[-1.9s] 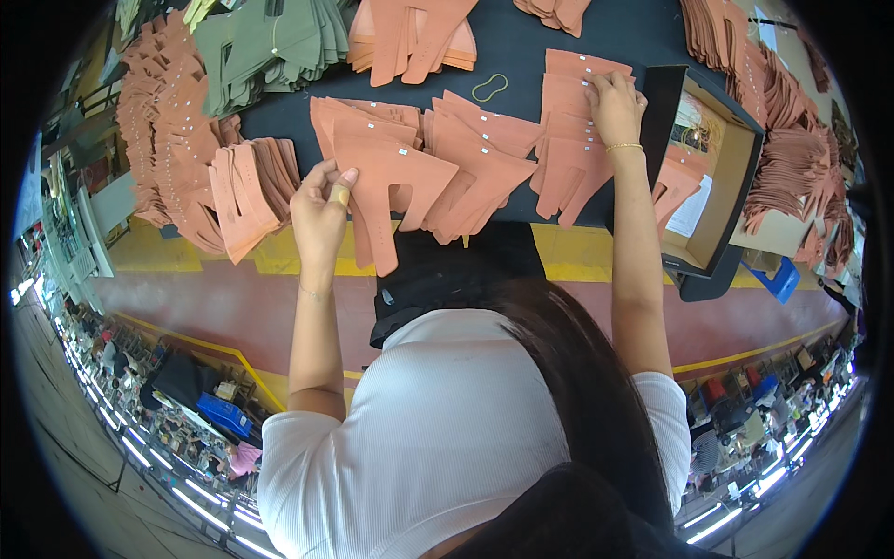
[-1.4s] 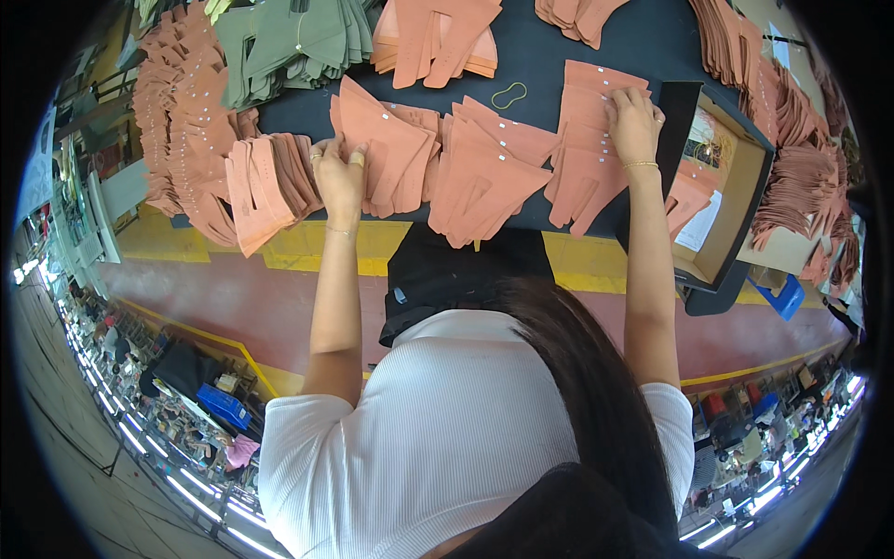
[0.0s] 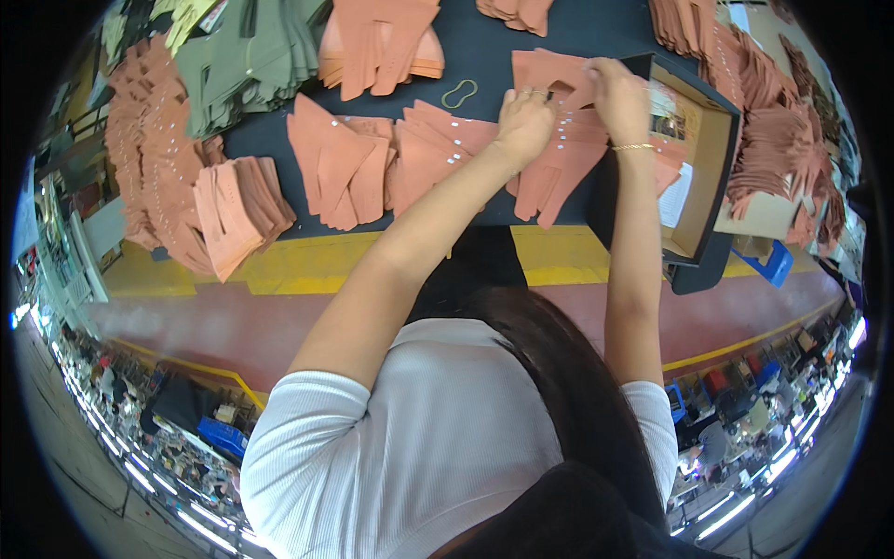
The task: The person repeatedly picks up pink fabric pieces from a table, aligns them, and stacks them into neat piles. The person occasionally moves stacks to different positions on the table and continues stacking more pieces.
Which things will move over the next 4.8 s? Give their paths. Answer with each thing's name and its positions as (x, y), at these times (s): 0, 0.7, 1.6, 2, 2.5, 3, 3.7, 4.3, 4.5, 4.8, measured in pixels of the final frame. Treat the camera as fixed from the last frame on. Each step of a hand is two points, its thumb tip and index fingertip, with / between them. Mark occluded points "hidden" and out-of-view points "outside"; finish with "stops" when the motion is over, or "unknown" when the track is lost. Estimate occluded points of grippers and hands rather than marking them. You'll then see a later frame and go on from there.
pink slotted fabric piece: (332, 144) (340, 143) (434, 202) (435, 185) (436, 184) (449, 115) (384, 15) stops
pink slotted fabric piece: (576, 82) (443, 175) hidden hidden hidden hidden (440, 178) stops
left hand: (550, 116)/(550, 104) (317, 139)/(292, 132) (410, 195)/(387, 149) (417, 179)/(401, 147) (419, 181)/(411, 159) (409, 95)/(399, 75) (318, 168)/(304, 162) (319, 171)/(301, 166) (314, 164)/(307, 166) (311, 153)/(318, 158)
right hand: (592, 70)/(589, 65) (466, 165)/(454, 148) (581, 178)/(585, 168) (582, 180)/(583, 169) (568, 173)/(571, 152) (561, 161)/(566, 135) (583, 158)/(585, 127) (584, 158)/(581, 130) (582, 158)/(577, 134) (581, 157)/(575, 136)

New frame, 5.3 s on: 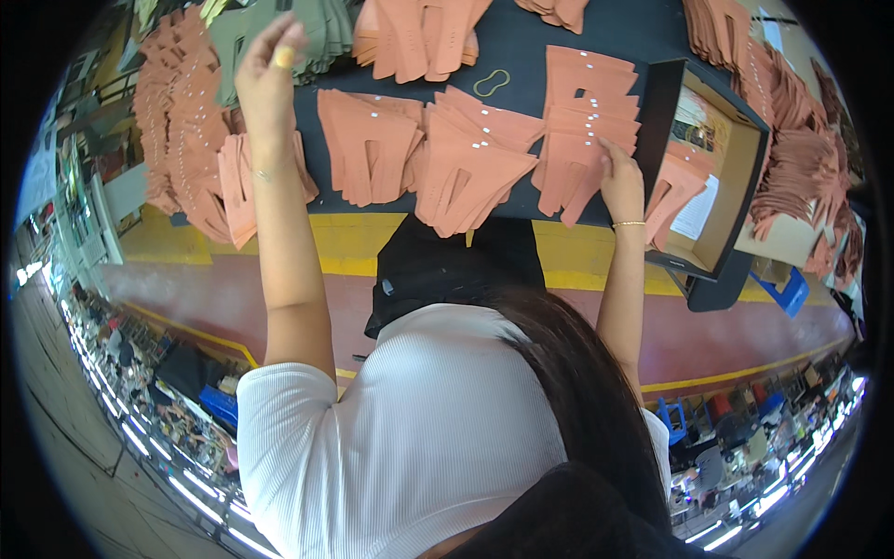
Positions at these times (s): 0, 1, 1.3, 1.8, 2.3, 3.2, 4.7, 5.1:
pink slotted fabric piece: (372, 137) (372, 137) (375, 137) (460, 177) (457, 146) (457, 146) hidden hidden
pink slotted fabric piece: hidden hidden hidden (598, 115) (605, 117) (525, 182) (468, 160) hidden
pink slotted fabric piece: hidden hidden hidden (360, 134) (360, 134) (360, 134) (372, 148) (472, 161)
left hand: (300, 35)/(294, 22) (346, 147)/(330, 135) (350, 144)/(339, 133) (428, 170)/(423, 159) (581, 123)/(586, 109) (405, 108)/(397, 80) (354, 150)/(347, 142) (462, 134)/(448, 102)
right hand: (606, 159)/(602, 140) (613, 141)/(609, 127) (606, 97)/(603, 89) (602, 100)/(602, 100) (606, 102)/(604, 102) (561, 157)/(550, 146) (610, 117)/(605, 110) (604, 116)/(603, 117)

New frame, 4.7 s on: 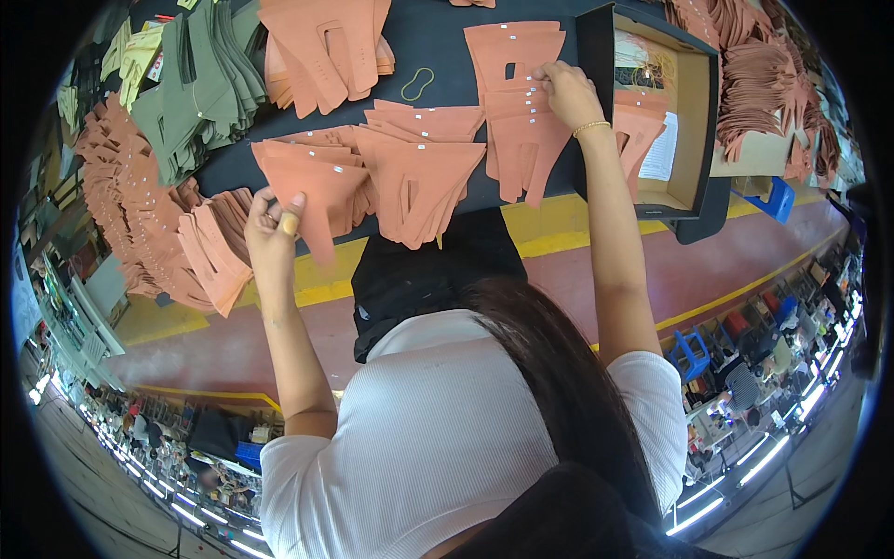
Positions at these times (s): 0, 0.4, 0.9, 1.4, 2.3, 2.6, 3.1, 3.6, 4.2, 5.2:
pink slotted fabric piece: (319, 186) (420, 167) (407, 158) (407, 158) hidden hidden hidden hidden hidden hidden
pink slotted fabric piece: hidden hidden (548, 96) (570, 45) (417, 170) stops
pink slotted fabric piece: hidden (308, 174) (308, 174) (308, 174) (308, 174) (312, 175) (315, 172) (269, 172) (328, 29) (328, 29)
left hand: (300, 196)/(292, 189) (400, 147)/(377, 120) (529, 116)/(531, 96) (524, 106)/(527, 94) (293, 183)/(275, 178) (305, 186)/(280, 180) (307, 179)/(288, 185) (246, 191)/(233, 173) (261, 137)/(251, 136) (288, 179)/(287, 182)
right hand: (548, 81)/(541, 76) (542, 82)/(542, 82) (550, 87)/(544, 84) (621, 46)/(608, 36) (496, 169)/(487, 145) (538, 143)/(541, 117) (540, 137)/(547, 114) (541, 136)/(546, 114) (539, 136)/(547, 115) (544, 121)/(547, 109)

